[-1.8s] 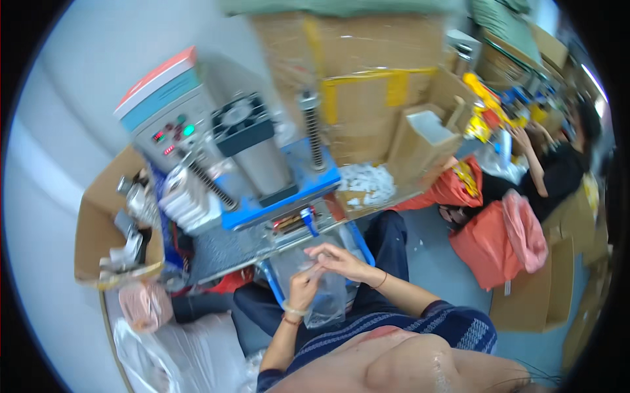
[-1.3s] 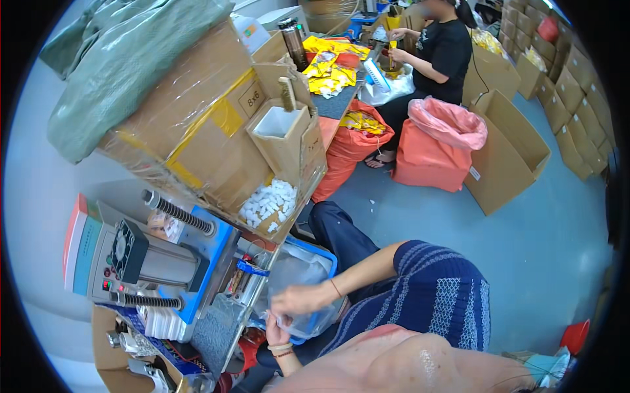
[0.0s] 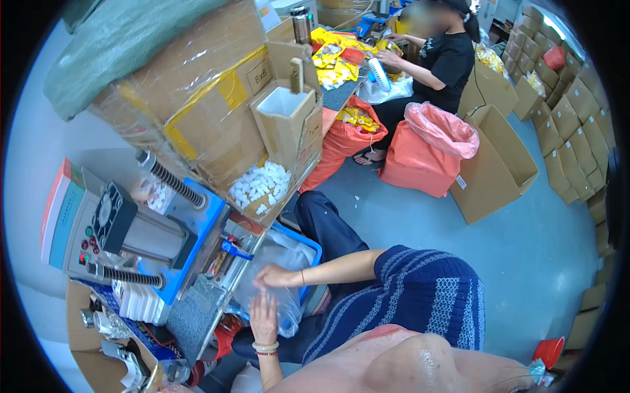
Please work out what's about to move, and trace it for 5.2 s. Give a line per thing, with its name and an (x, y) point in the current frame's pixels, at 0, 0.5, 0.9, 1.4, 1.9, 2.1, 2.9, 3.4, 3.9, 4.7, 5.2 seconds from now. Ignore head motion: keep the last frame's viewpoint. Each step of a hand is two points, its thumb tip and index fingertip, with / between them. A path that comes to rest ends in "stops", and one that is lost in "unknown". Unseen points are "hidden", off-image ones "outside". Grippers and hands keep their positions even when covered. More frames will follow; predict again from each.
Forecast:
clear plastic bag filled with pouches: (276, 298) (264, 282) (277, 288) (287, 262) (268, 265) (265, 268) (291, 366) outside stops
empty clear plastic liner bag: hidden hidden hidden hidden hidden hidden (261, 271) (273, 261) (278, 266) (272, 276) (270, 281)
left hand: (273, 307)/(270, 300) (272, 282)/(265, 273) (266, 280)/(268, 277) (269, 275)/(265, 269) (267, 277)/(264, 277) (275, 276)/(273, 275) outside outside (265, 332)/(262, 328) (292, 289)/(288, 295) (271, 293)/(263, 292)
right hand: (256, 282)/(256, 284) (262, 280)/(261, 279) (269, 268)/(265, 266) (268, 263)/(264, 263) (264, 249)/(263, 253) (272, 235)/(271, 233) (276, 243)/(274, 245) (288, 270)/(290, 268) (284, 256)/(285, 255) (258, 251)/(263, 250) (270, 267)/(267, 261)

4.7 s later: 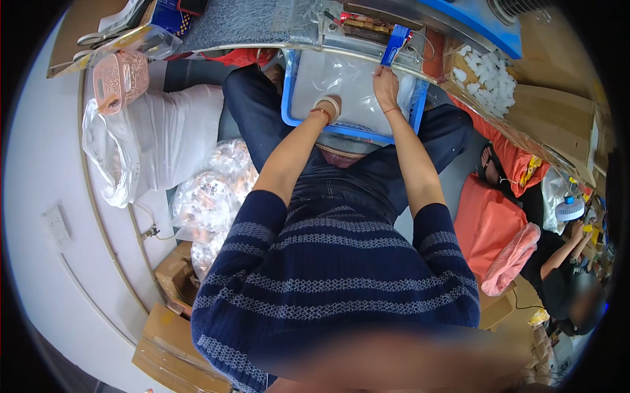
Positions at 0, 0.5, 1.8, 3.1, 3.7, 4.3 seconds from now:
empty clear plastic liner bag: (352, 88) (349, 91) (358, 129) (407, 120) (358, 108) (349, 90)
left hand: (343, 112)/(332, 108) (331, 92)/(327, 81) (224, 129)/(235, 118) (357, 95)/(357, 90) (241, 99)/(242, 93) (284, 74)/(297, 81)
right hand: (379, 65)/(380, 69) (369, 88)/(374, 83) (488, 183)/(491, 180) (381, 103)/(380, 101) (462, 155)/(459, 150) (436, 118)/(429, 116)

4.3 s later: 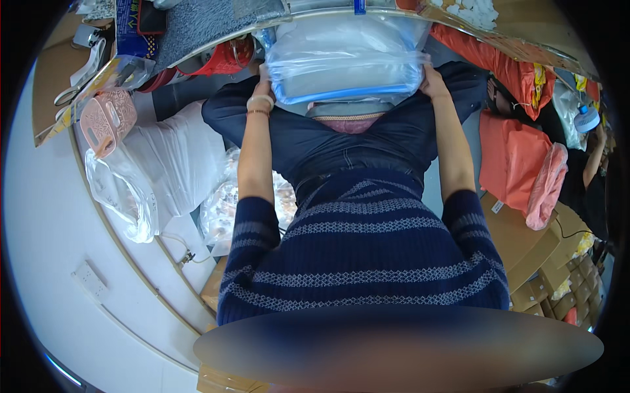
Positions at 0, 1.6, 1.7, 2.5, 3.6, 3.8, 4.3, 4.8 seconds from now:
empty clear plastic liner bag: (345, 61) (345, 58) (342, 58) (339, 69) (308, 43) stops
left hand: (278, 64)/(292, 69) (280, 35)/(279, 25) (280, 39)/(279, 29) (286, 40)/(281, 33) outside outside outside (118, 8)/(114, 1)
right hand: (436, 65)/(429, 66) (443, 45)/(443, 40) (441, 48)/(443, 43) (348, 75)/(346, 69) (372, 73)/(372, 66) (360, 79)/(358, 72) (384, 85)/(383, 78) (357, 84)/(351, 74)

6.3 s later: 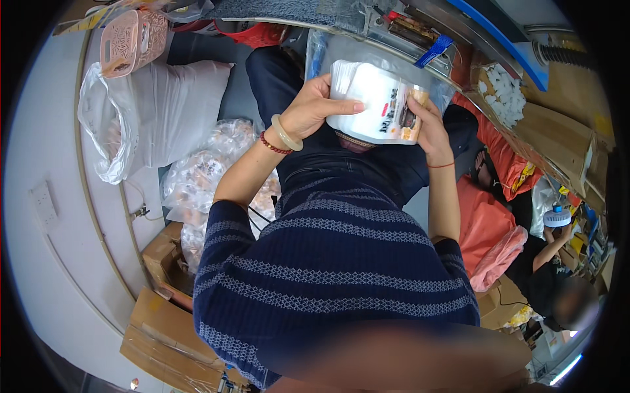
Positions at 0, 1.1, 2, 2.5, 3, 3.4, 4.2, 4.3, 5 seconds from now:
stack of printed pouches: (377, 103) (379, 106) (300, 100) (301, 131) (308, 136) (298, 138) (294, 139) (293, 140) (306, 148)
printed white and orange pouch: hidden hidden hidden (305, 136) (313, 142) (363, 86) (297, 142) (297, 144) (309, 151)
left hand: (359, 106)/(362, 81) (363, 100)/(373, 85) (283, 121)/(287, 109) (278, 137)/(282, 121) (295, 138)/(298, 128) (287, 137)/(290, 129) (280, 145)/(283, 132) (280, 147)/(283, 132) (292, 152)/(291, 131)
right hand: (410, 100)/(403, 88) (394, 84)/(370, 74) (281, 128)/(302, 104) (345, 108)/(346, 94) (343, 135)/(347, 122) (375, 116)/(378, 107) (333, 117)/(339, 105) (323, 121)/(333, 104) (324, 146)/(320, 131)

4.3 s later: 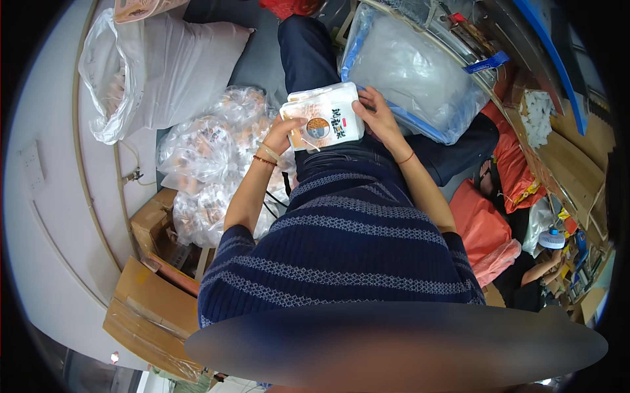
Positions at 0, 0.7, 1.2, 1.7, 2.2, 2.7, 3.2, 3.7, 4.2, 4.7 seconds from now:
stack of printed pouches: (322, 116) (337, 127) (340, 139) (344, 132) (345, 123) (346, 114) outside outside outside outside
printed white and orange pouch: (323, 121) (336, 130) (340, 143) (341, 136) (340, 126) (342, 118) outside outside outside outside
left hand: (304, 121)/(309, 106) (319, 129)/(318, 107) (323, 139)/(323, 125) (329, 130)/(334, 112) (326, 120)/(333, 100) (326, 113)/(334, 93) outside outside outside outside
right hand: (356, 102)/(366, 87) (356, 128)/(352, 112) (350, 131)/(339, 126) (351, 119)/(345, 119) (356, 104)/(350, 104) (370, 96)/(367, 99) (461, 106)/(452, 108) (431, 87)/(429, 88) (584, 202)/(588, 199) unknown

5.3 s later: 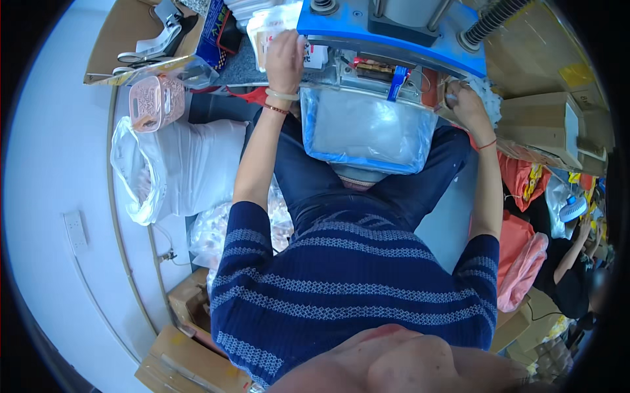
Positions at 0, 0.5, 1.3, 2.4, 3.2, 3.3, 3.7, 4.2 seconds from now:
printed white and orange pouch: (285, 41) (315, 81) (370, 123) (376, 99) hidden hidden hidden hidden
printed white and orange pouch: hidden (289, 44) (289, 44) (317, 74) (374, 99) (374, 97) (359, 93) (359, 93)
printed white and orange pouch: hidden hidden hidden (287, 46) (287, 46) (287, 46) (278, 55) (306, 71)
small white plastic spout: hidden (441, 106) (389, 82) (383, 71) hidden hidden hidden hidden
small white plastic spout: hidden hidden hidden hidden hidden hidden (466, 104) (389, 123)
left hand: (308, 49)/(299, 34) (308, 95)/(312, 82) (368, 110)/(374, 109) (308, 92)/(312, 78) (371, 89)/(377, 90) (371, 90)/(378, 92) (304, 95)/(303, 73) (308, 89)/(312, 76)
right hand: (451, 102)/(449, 91) (444, 111)/(445, 104) (404, 90)/(407, 83) (407, 123)/(406, 112) (460, 89)/(462, 84) (455, 88)/(454, 75) (461, 104)/(469, 95) (386, 129)/(386, 119)

